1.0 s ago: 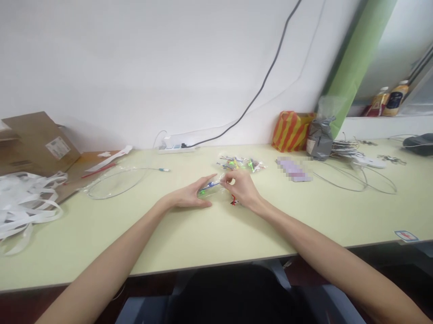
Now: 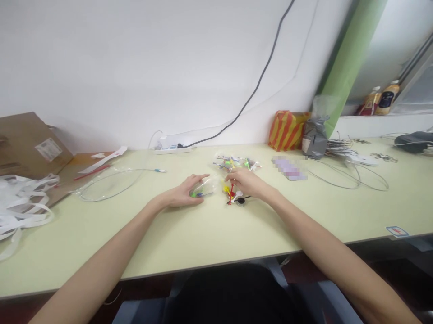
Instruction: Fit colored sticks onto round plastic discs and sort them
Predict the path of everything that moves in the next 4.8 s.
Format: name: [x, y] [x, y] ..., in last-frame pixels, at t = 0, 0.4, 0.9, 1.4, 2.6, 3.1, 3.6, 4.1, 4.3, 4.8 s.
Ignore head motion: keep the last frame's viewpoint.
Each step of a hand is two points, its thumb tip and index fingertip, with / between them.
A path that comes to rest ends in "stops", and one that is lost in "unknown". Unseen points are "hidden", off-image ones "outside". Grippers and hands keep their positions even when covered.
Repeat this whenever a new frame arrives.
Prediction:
clear plastic bag: [206, 188] [203, 186] [194, 178] [198, 184] [218, 188] [203, 171] [203, 174] [210, 176] [204, 169] [207, 171]
blue disc with arrow stick: [200, 194] [199, 192] [192, 178] [197, 187] [220, 187] [214, 180] [208, 172] [213, 179] [208, 175] [206, 174]
yellow disc with arrow stick: [227, 190] [226, 188] [222, 184] [231, 163] [222, 190] [212, 182] [203, 175] [207, 180] [202, 176] [201, 175]
red disc with arrow stick: [232, 194] [232, 194] [232, 194] [232, 194] [232, 194] [232, 194] [232, 194] [232, 194] [232, 194] [225, 182]
green disc with arrow stick: [195, 193] [193, 191] [185, 191] [188, 201] [219, 199] [214, 189] [209, 179] [213, 184] [207, 179] [203, 180]
left hand: [203, 200]/[210, 176] [201, 198]/[207, 172] [195, 182]/[196, 163] [202, 193]/[206, 169] [216, 200]/[219, 172] [212, 185]/[207, 160] [208, 186]/[211, 169] [214, 187]/[211, 167] [211, 184]/[206, 167] [210, 180]/[202, 168]
right hand: [235, 181]/[225, 183] [228, 182]/[220, 185] [223, 180]/[219, 184] [239, 162]/[231, 166] [224, 173]/[222, 175] [224, 179]/[209, 163] [221, 173]/[220, 163] [220, 182]/[226, 186] [238, 180]/[228, 179] [231, 173]/[227, 178]

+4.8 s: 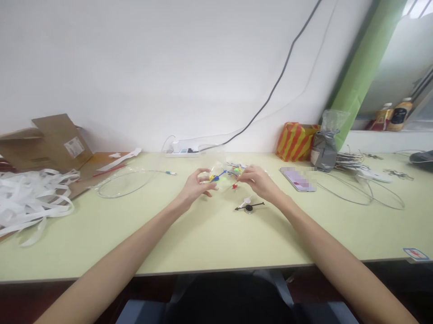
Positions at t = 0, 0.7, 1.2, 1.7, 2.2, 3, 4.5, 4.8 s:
clear plastic bag: [218, 176] [219, 176] [221, 176] [220, 178] [217, 176] [212, 178] [218, 181] [221, 193]
blue disc with arrow stick: [216, 178] [217, 181] [220, 183] hidden hidden [215, 185] [220, 185] [221, 195]
yellow disc with arrow stick: [212, 178] [213, 181] [216, 184] [215, 187] [215, 182] [208, 185] [212, 186] [213, 193]
red disc with arrow stick: [235, 186] [231, 172] [226, 171] [222, 180] [223, 180] [214, 176] [217, 179] [217, 184]
white disc with arrow stick: [246, 202] [246, 202] [246, 202] [246, 202] [246, 202] [243, 200] [240, 195] [249, 168]
green disc with arrow stick: [214, 184] [209, 185] [209, 187] [210, 188] hidden hidden [216, 191] [219, 198]
left hand: [220, 184]/[213, 172] [213, 186]/[216, 166] [218, 187]/[216, 166] [218, 189]/[221, 170] [226, 186]/[224, 174] [222, 191]/[219, 183] [222, 198]/[221, 178] [220, 204]/[225, 182]
right hand: [241, 179]/[236, 184] [246, 170]/[239, 173] [239, 173]/[234, 174] [236, 175]/[230, 180] [243, 170]/[248, 142] [251, 198]/[246, 198] [241, 196]/[239, 194] [256, 169]/[249, 168]

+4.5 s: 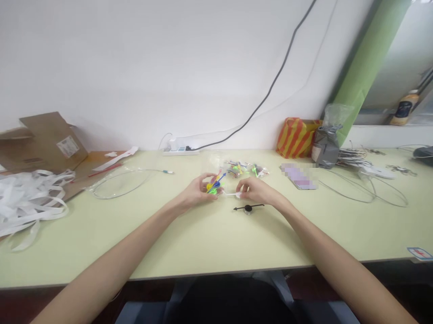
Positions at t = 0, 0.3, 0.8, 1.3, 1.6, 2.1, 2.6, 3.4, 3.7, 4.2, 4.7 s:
clear plastic bag: [215, 181] [219, 193] [215, 201] [217, 208] [214, 191] [212, 187] [218, 206] [217, 191] [219, 197] [216, 204] [216, 193]
blue disc with arrow stick: [217, 184] [219, 195] [215, 201] [219, 207] [217, 190] [213, 189] [222, 206] [220, 194] [222, 199] [218, 210] [220, 198]
yellow disc with arrow stick: [210, 186] [210, 193] [208, 197] [211, 203] [209, 191] [208, 190] [221, 202] [214, 195] [219, 199] [213, 208] [216, 198]
red disc with arrow stick: [214, 179] [214, 184] [214, 194] [218, 199] [213, 186] [211, 183] [220, 199] [220, 186] [224, 192] [220, 203] [220, 191]
white disc with arrow stick: [238, 194] [247, 166] [232, 175] [222, 187] [210, 184] [206, 182] [214, 198] hidden hidden hidden hidden
black disc with arrow stick: [248, 208] [248, 208] [248, 208] [248, 208] [248, 208] [241, 171] [226, 185] [208, 183] [210, 188] [203, 202] [206, 191]
green disc with arrow stick: [213, 191] [217, 199] [217, 208] [216, 217] [215, 198] [214, 197] [213, 214] [217, 201] [220, 205] [214, 216] [218, 204]
left hand: [220, 198]/[219, 177] [218, 205]/[223, 182] [216, 207]/[224, 181] [219, 215]/[232, 193] [220, 198]/[220, 183] [219, 196]/[217, 181] [223, 210]/[230, 191] [221, 191]/[224, 181] [222, 194]/[225, 180] [224, 195]/[227, 184] [223, 187]/[218, 183]
right hand: [240, 196]/[237, 193] [255, 167]/[248, 167] [249, 169]/[237, 172] [231, 184]/[221, 188] [244, 190]/[241, 188] [249, 169]/[248, 176] [233, 179]/[232, 185] [230, 179]/[228, 173] [228, 184]/[226, 181] [235, 180]/[235, 183] [232, 177]/[231, 179]

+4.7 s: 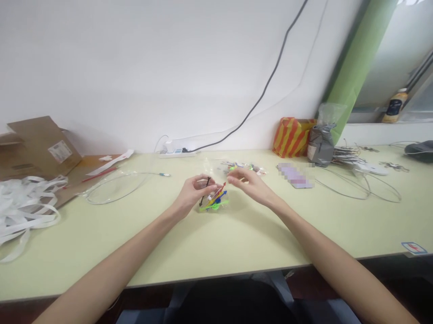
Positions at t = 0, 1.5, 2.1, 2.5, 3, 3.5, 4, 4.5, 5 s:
clear plastic bag: [213, 195] [219, 208] [220, 221] [219, 215] [222, 205] [224, 201] [226, 201] [235, 199] [250, 164]
blue disc with arrow stick: [218, 200] [224, 214] [225, 228] [224, 220] [227, 212] [227, 206] [229, 208] [239, 204] hidden
yellow disc with arrow stick: [213, 200] [218, 215] [217, 227] [216, 221] [221, 214] [220, 209] [223, 211] [233, 207] hidden
red disc with arrow stick: [218, 193] [224, 207] [227, 218] [226, 213] [225, 206] hidden hidden hidden hidden
black disc with arrow stick: [204, 193] [209, 206] [210, 214] [209, 210] [211, 205] [212, 200] [214, 202] [223, 200] [244, 160]
green disc with arrow stick: [215, 206] [221, 220] [221, 236] [220, 229] [225, 219] [225, 212] [227, 214] [238, 210] [254, 169]
left hand: [220, 188]/[215, 185] [211, 179]/[208, 186] [225, 189]/[223, 190] [220, 186]/[219, 196] [216, 182]/[217, 191] [213, 178]/[214, 186] [214, 179]/[215, 187] [216, 180]/[218, 187] [212, 182]/[213, 190]
right hand: [229, 179]/[229, 180] [236, 179]/[231, 186] [219, 190]/[225, 194] [221, 188]/[227, 193] [227, 180]/[232, 185] [229, 178]/[229, 183] [230, 172]/[225, 175] [234, 171]/[233, 178] [249, 143]/[252, 149]

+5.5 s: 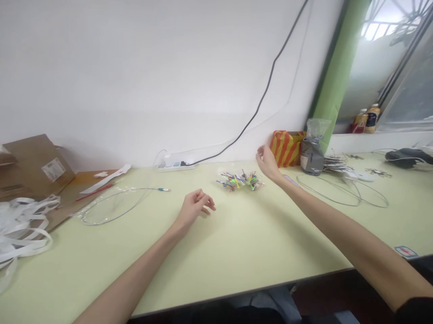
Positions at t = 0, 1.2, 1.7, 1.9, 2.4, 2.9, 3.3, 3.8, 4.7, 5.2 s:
clear plastic bag: hidden hidden hidden hidden [238, 184] [231, 184] [233, 176] [247, 190] [237, 178] [214, 186]
bunch of colored discs with sticks: hidden hidden hidden hidden [238, 187] [232, 185] [240, 179] [252, 193] [232, 213] [232, 213]
left hand: [212, 195]/[201, 203] [186, 202]/[179, 197] [190, 207]/[188, 202] [190, 207]/[188, 202] [190, 206]/[188, 202] [199, 205]/[209, 203] [227, 213]/[238, 201] [220, 202]/[227, 193] [232, 202]/[230, 188] [213, 186]/[218, 189]
right hand: [258, 156]/[257, 152] [252, 197]/[260, 192] [253, 192]/[241, 181] [245, 189]/[232, 177] [238, 186]/[233, 185] [238, 183]/[233, 182] [248, 178]/[248, 171] [255, 180]/[254, 176] [254, 171]/[260, 161] [234, 187]/[231, 194]

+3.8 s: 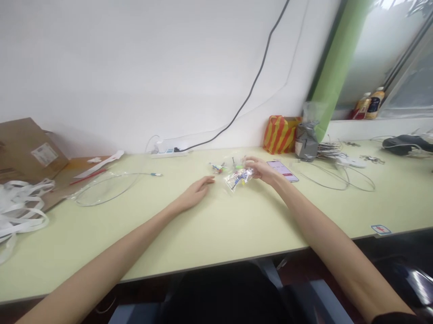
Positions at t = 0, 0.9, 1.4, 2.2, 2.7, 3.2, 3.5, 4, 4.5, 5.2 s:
clear plastic bag: [237, 176] [226, 164] [202, 171] [202, 171] [200, 171] [201, 173] [201, 173] [206, 170] [198, 156] [199, 153]
bunch of colored discs with sticks: [239, 177] [218, 197] stops
left hand: [209, 188]/[216, 179] [218, 186]/[218, 173] [200, 171]/[206, 175] [198, 169]/[203, 176] [196, 169]/[198, 177] [198, 170]/[198, 180] [186, 165]/[196, 171] [210, 177]/[211, 191] [207, 176]/[209, 182] [208, 177]/[212, 181]
right hand: [245, 166]/[244, 162] [242, 156]/[250, 147] [221, 173]/[219, 179] [223, 176]/[223, 186] [223, 176]/[225, 186] [219, 182]/[222, 189] [215, 178]/[218, 187] [212, 181]/[217, 189] [220, 171]/[223, 179] [213, 179]/[216, 182]

